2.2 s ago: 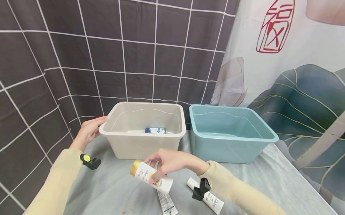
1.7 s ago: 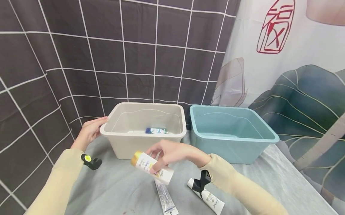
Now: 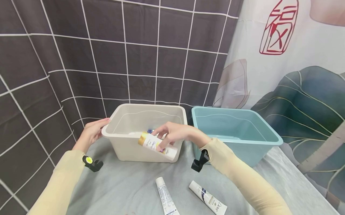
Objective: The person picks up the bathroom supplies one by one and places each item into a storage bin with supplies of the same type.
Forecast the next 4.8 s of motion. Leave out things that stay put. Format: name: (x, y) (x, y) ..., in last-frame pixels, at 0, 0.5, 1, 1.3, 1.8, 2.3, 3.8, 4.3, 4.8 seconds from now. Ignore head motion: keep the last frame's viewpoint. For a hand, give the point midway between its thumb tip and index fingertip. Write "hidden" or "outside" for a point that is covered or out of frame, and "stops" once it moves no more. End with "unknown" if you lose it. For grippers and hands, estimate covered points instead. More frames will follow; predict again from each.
white bottle with gold cap: (158, 146) (158, 140) (157, 135) (157, 132) (157, 127) (156, 124) (155, 126) (153, 123) (151, 126)
right hand: (156, 145) (157, 140) (155, 135) (156, 132) (156, 127) (155, 124) (155, 125) (152, 123) (151, 127)

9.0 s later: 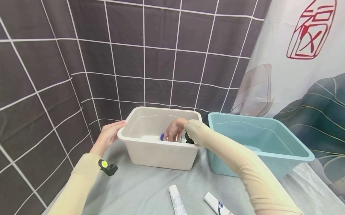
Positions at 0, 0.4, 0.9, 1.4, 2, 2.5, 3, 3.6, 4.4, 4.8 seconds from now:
left hand: (127, 123) (127, 123) (127, 123) (127, 123) (127, 122) (128, 122) (126, 121) (132, 120) (159, 145) (172, 163)
right hand: (170, 146) (170, 140) (172, 135) (175, 134) (180, 133) (183, 132) (187, 135) (192, 140) (205, 149) (215, 155)

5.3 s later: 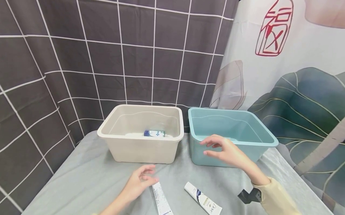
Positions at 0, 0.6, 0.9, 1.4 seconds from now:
left hand: (158, 174) (158, 180) stops
right hand: (205, 150) (225, 145) (235, 140) (249, 133)

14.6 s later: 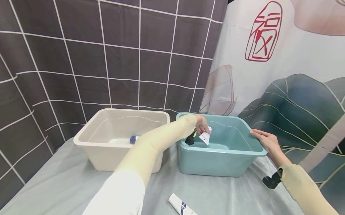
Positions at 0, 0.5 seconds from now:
white toothpaste tube with pale print: (205, 135) (202, 144)
left hand: (211, 132) (210, 143)

